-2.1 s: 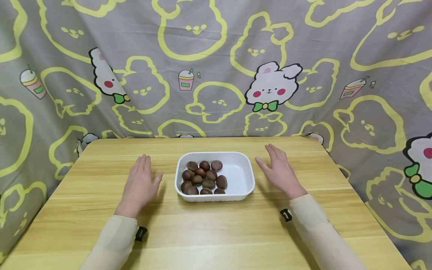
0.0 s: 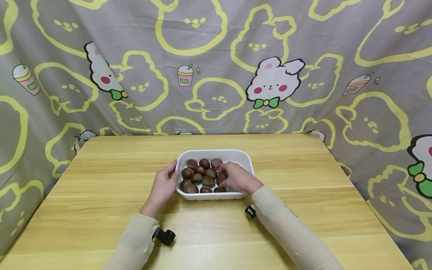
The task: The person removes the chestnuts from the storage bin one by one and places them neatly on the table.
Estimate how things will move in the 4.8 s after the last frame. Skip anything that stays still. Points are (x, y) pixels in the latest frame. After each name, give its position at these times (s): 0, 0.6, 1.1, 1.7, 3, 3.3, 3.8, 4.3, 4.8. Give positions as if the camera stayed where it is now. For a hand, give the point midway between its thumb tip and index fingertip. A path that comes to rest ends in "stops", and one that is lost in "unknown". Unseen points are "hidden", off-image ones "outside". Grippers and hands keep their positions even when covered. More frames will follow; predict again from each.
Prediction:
brown chestnut: (221, 180) (222, 179) (239, 154) (270, 158) (266, 163) stops
right hand: (219, 181) (220, 180) (237, 153) (270, 156) (266, 153) (253, 146) (219, 168) (208, 181) (207, 182)

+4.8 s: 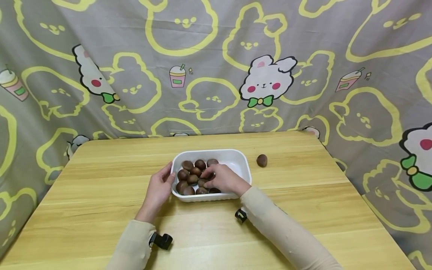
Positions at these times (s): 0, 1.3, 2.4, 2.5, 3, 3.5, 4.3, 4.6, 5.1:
brown chestnut: (204, 182) (213, 172) (278, 156) (278, 157) (277, 160) stops
right hand: (202, 183) (213, 172) (280, 155) (279, 157) (278, 158) (278, 156) (243, 155) (219, 174) (213, 187)

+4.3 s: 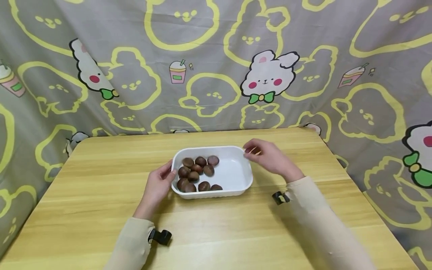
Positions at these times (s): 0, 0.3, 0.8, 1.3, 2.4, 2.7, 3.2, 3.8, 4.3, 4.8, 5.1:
brown chestnut: (217, 187) (217, 187) (217, 187) (218, 186) (228, 167) (241, 155) (266, 147) (291, 151) (296, 158) (297, 159) (300, 158)
right hand: (244, 153) (221, 172) (214, 185) (214, 190) (227, 167) (240, 154) (266, 146) (293, 149) (298, 155) (299, 155) (306, 151)

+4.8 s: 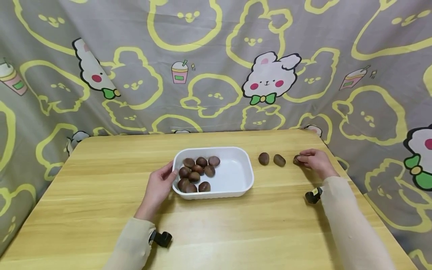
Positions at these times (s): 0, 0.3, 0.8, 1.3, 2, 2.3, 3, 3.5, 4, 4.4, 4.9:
brown chestnut: (205, 187) (205, 187) (205, 187) (205, 187) (205, 187) (204, 187) (204, 188) (205, 186) (218, 169) (242, 155) (276, 142)
right hand: (300, 157) (307, 152) (297, 137) (241, 154) (207, 183) (203, 188) (202, 191) (203, 188) (216, 170) (240, 153) (276, 141)

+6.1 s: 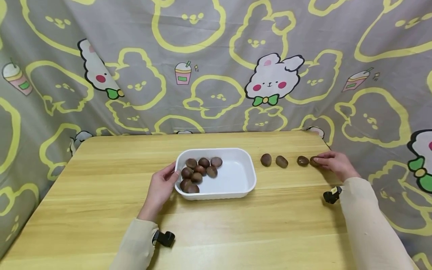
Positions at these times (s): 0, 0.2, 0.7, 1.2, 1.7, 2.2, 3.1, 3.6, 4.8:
brown chestnut: (212, 172) (212, 172) (212, 172) (212, 172) (212, 172) (212, 172) (211, 172) (212, 175) (264, 158)
right hand: (317, 159) (316, 158) (319, 158) (315, 144) (256, 146) (220, 161) (210, 173) (209, 176) (263, 158)

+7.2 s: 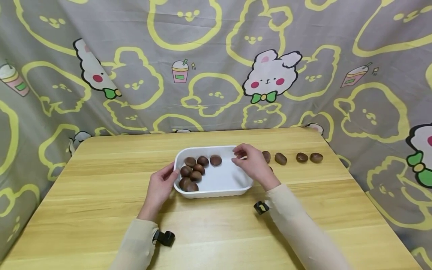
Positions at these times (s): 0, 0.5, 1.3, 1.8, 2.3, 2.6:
brown chestnut: (216, 160) (215, 160) (215, 167) (214, 170) (220, 164) (235, 157)
right hand: (234, 156) (215, 159) (213, 167) (212, 169) (219, 162) (234, 155)

